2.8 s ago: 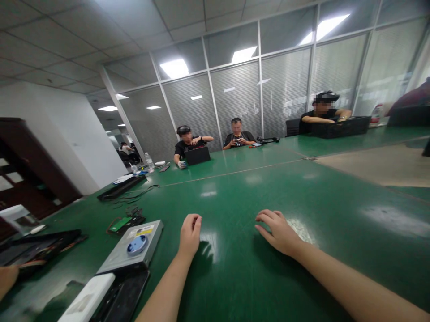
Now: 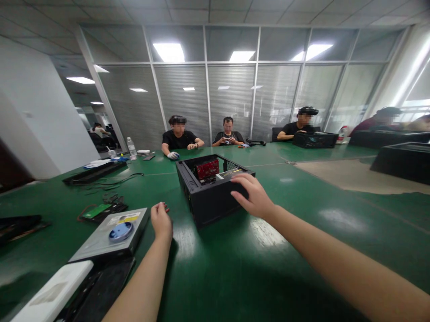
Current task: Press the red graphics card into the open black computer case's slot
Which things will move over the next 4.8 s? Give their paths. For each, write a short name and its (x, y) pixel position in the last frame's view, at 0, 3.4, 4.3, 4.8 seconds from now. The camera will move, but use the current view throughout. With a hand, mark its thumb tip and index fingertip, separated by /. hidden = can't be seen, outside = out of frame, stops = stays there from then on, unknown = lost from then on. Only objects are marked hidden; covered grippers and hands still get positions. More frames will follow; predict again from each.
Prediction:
open black computer case: (214, 186) hidden hidden (209, 144)

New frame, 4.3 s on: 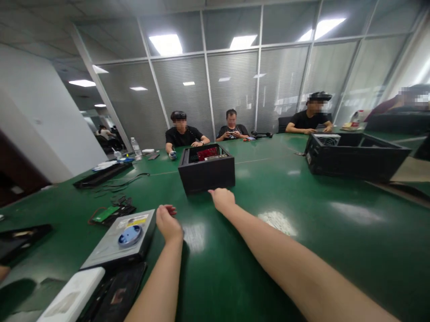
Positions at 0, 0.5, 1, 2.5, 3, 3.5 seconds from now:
left hand: (163, 209)/(174, 209) (177, 202)/(186, 204) (183, 202)/(190, 205) (192, 205)/(191, 198) (203, 210)/(202, 215) (187, 204)/(180, 201)

